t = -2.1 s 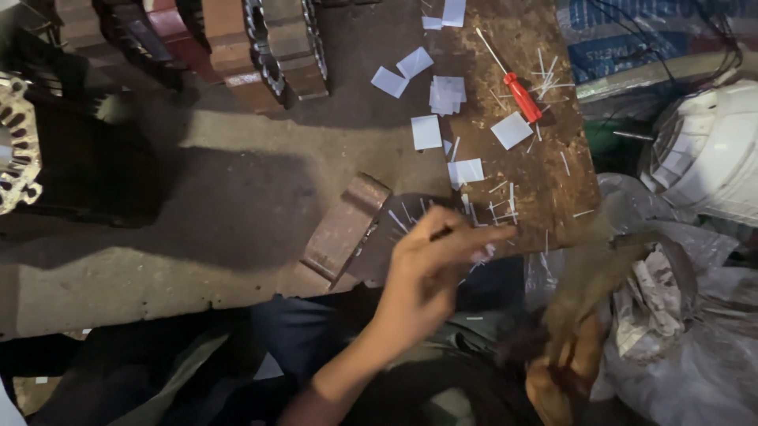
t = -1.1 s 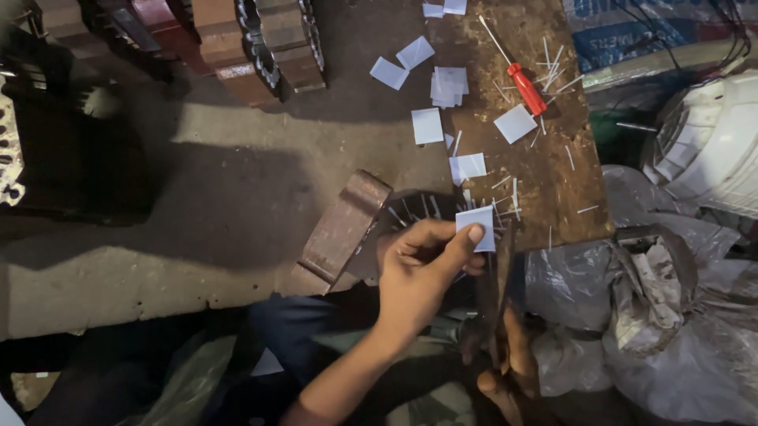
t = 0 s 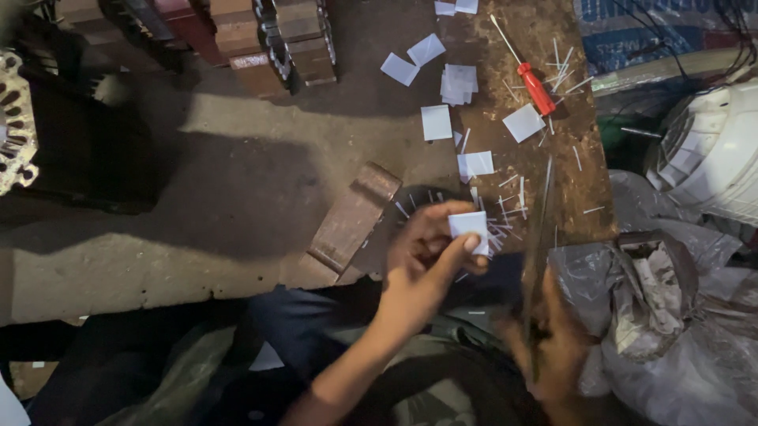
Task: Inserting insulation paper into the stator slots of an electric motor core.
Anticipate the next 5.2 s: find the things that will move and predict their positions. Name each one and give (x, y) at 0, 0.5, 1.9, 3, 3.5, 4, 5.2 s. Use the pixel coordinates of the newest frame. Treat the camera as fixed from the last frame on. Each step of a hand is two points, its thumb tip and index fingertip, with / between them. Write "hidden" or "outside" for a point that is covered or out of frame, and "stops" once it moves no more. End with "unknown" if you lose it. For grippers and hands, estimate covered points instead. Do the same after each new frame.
large metal scissors: (535, 275) (542, 194) stops
white insulation paper square: (469, 232) (466, 306) (472, 283) (377, 240) (380, 243) (377, 254) (388, 249)
left hand: (474, 239)/(473, 217) (467, 335)/(460, 330) (324, 240)/(339, 232) (337, 281)/(320, 219) (346, 280)/(324, 220) (348, 279)/(328, 221) (372, 252)/(326, 215)
right hand: (503, 319)/(550, 270) (510, 299)/(507, 274) (483, 290)/(501, 268) (392, 245)/(396, 245) (381, 251)/(389, 234) (384, 246)/(389, 237) (392, 234)/(396, 229)

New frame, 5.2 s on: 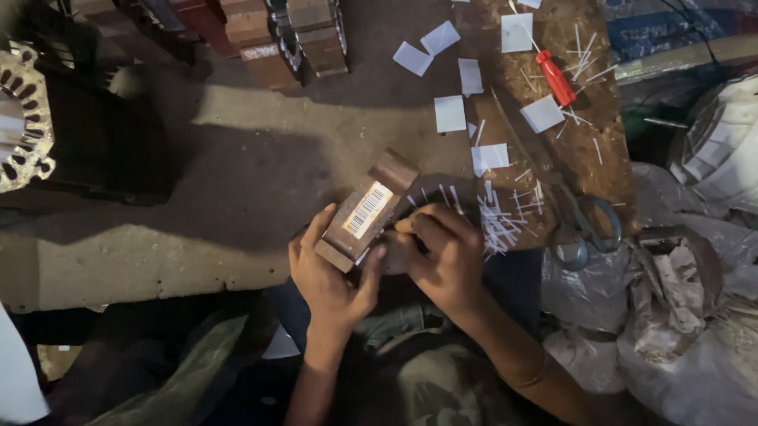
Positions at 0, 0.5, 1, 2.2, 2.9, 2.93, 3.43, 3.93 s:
large metal scissors: (557, 189) (557, 189) (563, 194) (526, 283) (508, 288) (509, 288) (506, 294) (500, 293)
white insulation paper square: (397, 246) (396, 246) (333, 299) (486, 215) stops
left hand: (381, 249)/(334, 212) (376, 246)/(329, 205) (367, 311)/(348, 309) (484, 223)/(483, 213) (478, 225)/(478, 219) (478, 226)/(477, 220) stops
right hand: (401, 232)/(404, 226) (408, 234)/(408, 228) (568, 216)/(589, 189) (499, 348)/(507, 304) (505, 370)/(513, 289) (504, 372)/(512, 289) (494, 371)/(510, 289) (480, 350)/(511, 286)

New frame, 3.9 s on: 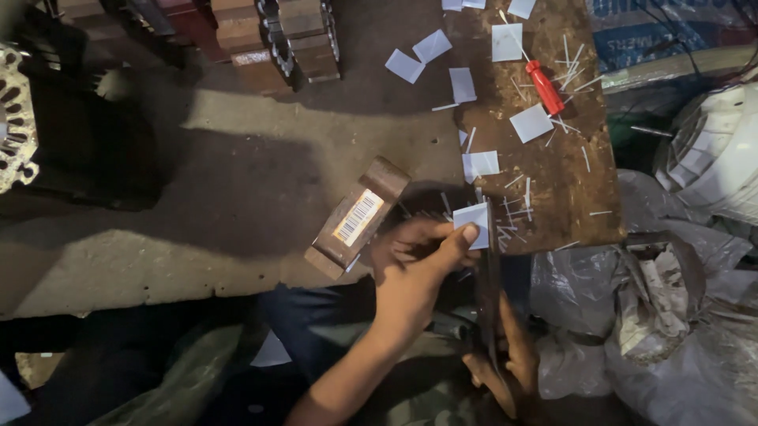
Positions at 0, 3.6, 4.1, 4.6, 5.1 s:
large metal scissors: (489, 298) hidden (586, 235) (548, 182) (548, 182)
white insulation paper square: (471, 226) (474, 261) (462, 249) (473, 288) (439, 287)
left hand: (466, 236)/(465, 233) (479, 256)/(489, 248) (463, 255)/(471, 235) (461, 324)/(462, 314) (434, 303)/(417, 297)

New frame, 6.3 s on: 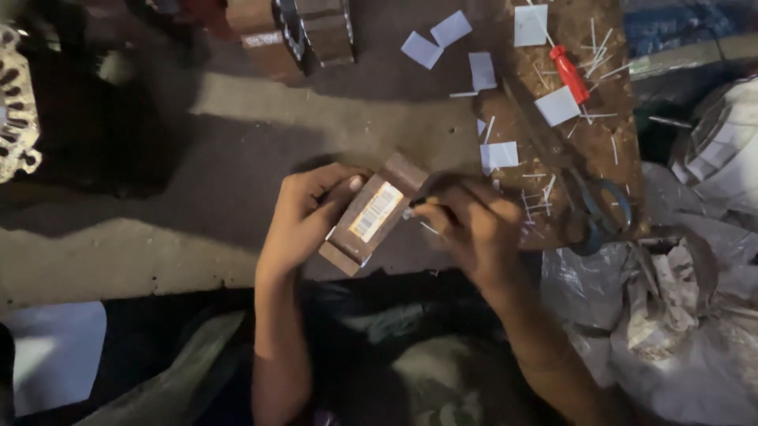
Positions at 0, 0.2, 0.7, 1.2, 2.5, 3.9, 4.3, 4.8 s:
large metal scissors: (570, 178) (570, 178) (570, 178) (570, 178) (570, 178) (564, 288) (557, 280) (509, 285)
small brown stator core with barcode label: (374, 214) (371, 213) (370, 211) (371, 202) (419, 249) (309, 187) stops
white insulation paper square: (531, 25) (531, 25) (531, 25) (531, 25) (531, 25) hidden (537, 111) (493, 204)
left hand: (358, 181)/(370, 176) (354, 189)/(368, 179) (354, 190)/(368, 175) (347, 171)/(357, 165) (448, 315)/(425, 274) (545, 80)/(564, 9) (539, 114)/(527, 87) (487, 208)/(484, 207)
right hand: (421, 207)/(432, 195) (415, 199)/(421, 198) (411, 206)/(423, 203) (414, 200)/(426, 196) (446, 209)/(446, 183) (524, 318)/(540, 296) (518, 334)/(525, 312) (510, 369)/(513, 275)

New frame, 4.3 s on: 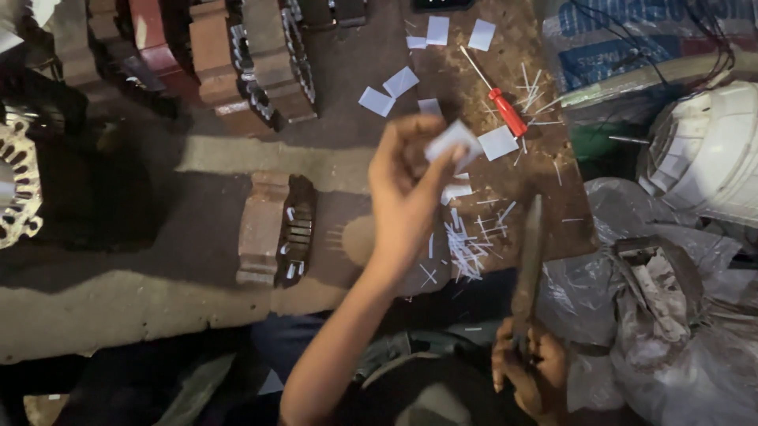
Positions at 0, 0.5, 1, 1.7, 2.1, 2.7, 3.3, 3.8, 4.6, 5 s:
large metal scissors: (525, 296) (470, 303) (461, 298) (458, 297) (473, 309) (463, 316) (478, 317) (470, 314) (469, 308) (473, 295)
white insulation paper square: (454, 146) (427, 228) (420, 232) (415, 226) (376, 228) (396, 254) (394, 232) (404, 255) (419, 247) (397, 232)
left hand: (462, 147)/(450, 125) (428, 231)/(428, 231) (423, 235)/(422, 236) (418, 230)/(414, 232) (399, 223)/(390, 212) (414, 250)/(420, 230) (398, 230)/(386, 210) (422, 253)/(428, 238) (419, 245)/(433, 226) (390, 238)/(414, 209)
right hand: (497, 353)/(503, 330) (478, 386)/(482, 294) (457, 378)/(471, 286) (448, 354)/(474, 289) (483, 393)/(491, 315) (493, 402)/(469, 330) (489, 396)/(505, 332) (488, 402)/(473, 332) (474, 386)/(495, 316) (474, 370)/(499, 308)

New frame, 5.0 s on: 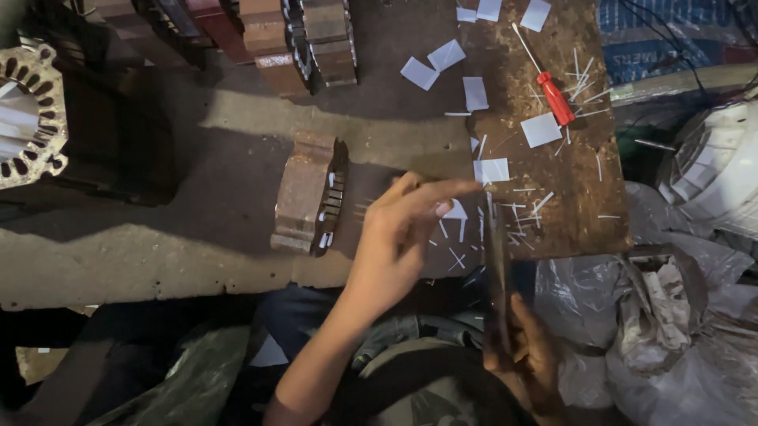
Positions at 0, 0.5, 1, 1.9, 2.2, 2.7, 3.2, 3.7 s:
large metal scissors: (497, 284) (488, 286) (482, 287) (482, 288) (483, 290) (542, 219) (540, 180) (540, 180)
white insulation paper square: (452, 209) (460, 212) (458, 218) (464, 218) (468, 220) (437, 223) (487, 285) (461, 289)
left hand: (435, 216)/(468, 188) (460, 215)/(455, 191) (462, 221)/(462, 220) (466, 220)/(465, 223) (470, 223)/(469, 229) (445, 230)/(447, 207) (470, 314)/(475, 300) (458, 299)/(449, 287)
right hand: (487, 358)/(518, 299) (482, 366)/(498, 282) (480, 369)/(495, 282) (469, 358)/(485, 274) (462, 350)/(496, 285) (524, 272)/(550, 225) (508, 293)/(499, 275) (476, 303)/(474, 277)

